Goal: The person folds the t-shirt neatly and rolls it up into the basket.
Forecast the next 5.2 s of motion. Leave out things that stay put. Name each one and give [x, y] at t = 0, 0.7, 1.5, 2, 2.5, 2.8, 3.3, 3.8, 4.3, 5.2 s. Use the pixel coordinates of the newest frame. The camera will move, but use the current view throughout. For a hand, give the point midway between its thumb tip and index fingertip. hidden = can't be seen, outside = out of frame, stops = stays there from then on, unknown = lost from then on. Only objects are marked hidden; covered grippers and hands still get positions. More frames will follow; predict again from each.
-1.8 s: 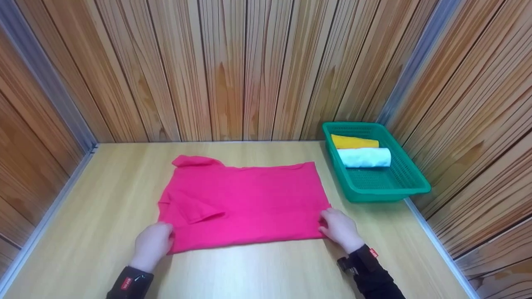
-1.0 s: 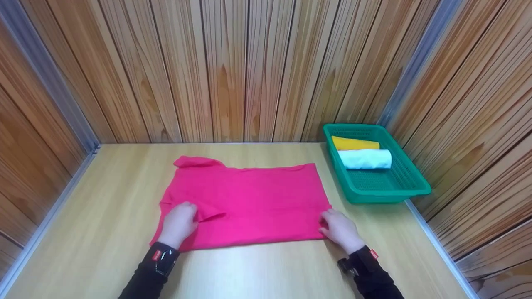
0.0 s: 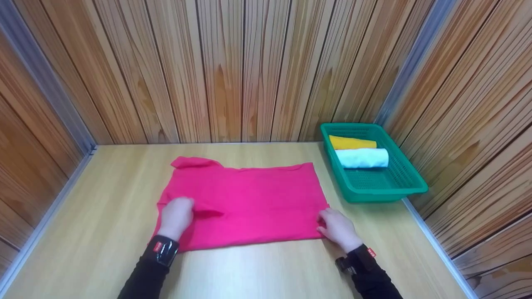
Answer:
pink t-shirt: [244, 205] [244, 205] [244, 205] [244, 205] [244, 210] [245, 213] [245, 215] [245, 217] [246, 220] [245, 225]
left hand: [193, 211] [204, 188] [196, 221] [190, 225] [190, 231] [189, 236] [189, 238] [189, 240] [188, 243] [187, 248]
right hand: [323, 226] [322, 226] [322, 227] [323, 227] [324, 231] [325, 235] [326, 238] [327, 240] [328, 244] [330, 249]

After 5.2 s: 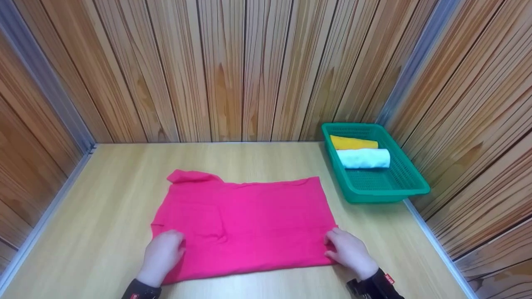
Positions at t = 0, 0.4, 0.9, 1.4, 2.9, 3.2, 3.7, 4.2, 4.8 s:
left hand: [186, 248] [183, 241] [176, 202] [177, 185] [186, 188] [186, 189] [186, 189] [187, 174] [190, 162]
right hand: [330, 250] [331, 244] [325, 209] [323, 192] [321, 183] [322, 182] [320, 183] [325, 178] [327, 179]

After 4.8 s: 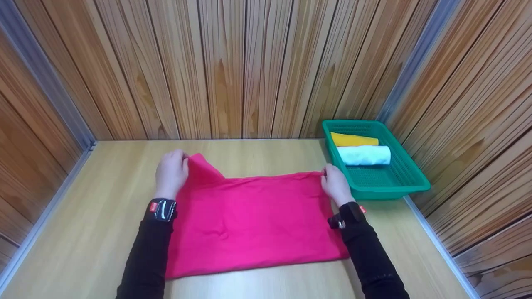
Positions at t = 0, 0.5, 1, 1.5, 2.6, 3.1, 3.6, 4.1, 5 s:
pink t-shirt: [246, 221] [247, 221] [248, 222] [248, 227] [248, 233] stops
left hand: [190, 159] [194, 169] [199, 194] [202, 226] [198, 255] [197, 262] [201, 273] [199, 272] [205, 250]
right hand: [327, 176] [328, 184] [331, 198] [335, 204] [340, 215] [340, 216] [340, 218] [341, 218] [328, 209]

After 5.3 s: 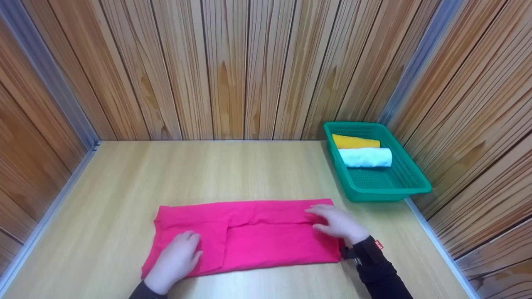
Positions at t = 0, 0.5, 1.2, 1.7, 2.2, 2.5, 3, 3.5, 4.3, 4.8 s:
pink t-shirt: [248, 234] [248, 234] [248, 227] [247, 211] [246, 200] [246, 196] [246, 192] stops
left hand: [206, 249] [206, 252] [207, 235] [209, 216] [209, 209] [208, 207] [207, 201] [211, 195] [233, 211] [232, 208]
right hand: [314, 220] [316, 230] [315, 226] [311, 215] [308, 204] [307, 200] stops

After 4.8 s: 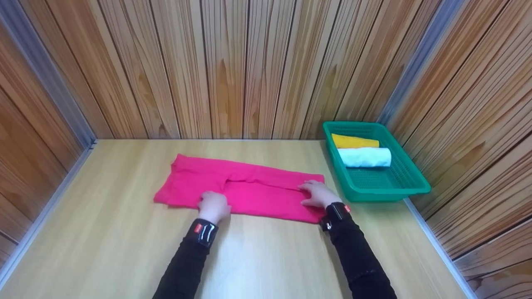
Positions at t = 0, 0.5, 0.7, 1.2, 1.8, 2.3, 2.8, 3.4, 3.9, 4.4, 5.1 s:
left hand: [230, 207] [225, 195] [223, 194] [218, 191] [219, 191] [238, 205] [249, 213] [245, 209] [239, 203] [236, 207] [237, 197]
right hand: [304, 197] [304, 206] [304, 210] [301, 219] [299, 219] [291, 199] [286, 189] [288, 189] [288, 198] [286, 205] [281, 215]

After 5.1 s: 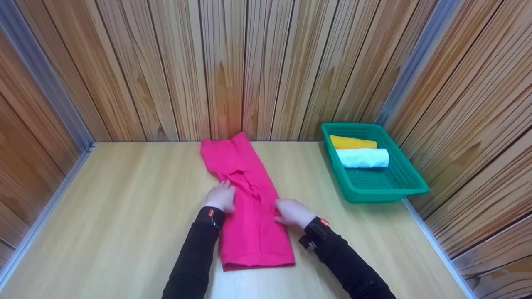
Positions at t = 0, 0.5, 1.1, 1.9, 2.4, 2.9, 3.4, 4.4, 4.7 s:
left hand: [236, 199] [237, 198] [242, 215] [242, 222] [243, 219] [243, 219] [244, 213] [238, 230] [234, 247]
right hand: [280, 216] [280, 214] [273, 189] [271, 188] [280, 196] [281, 195] [281, 189] [285, 216] [287, 240]

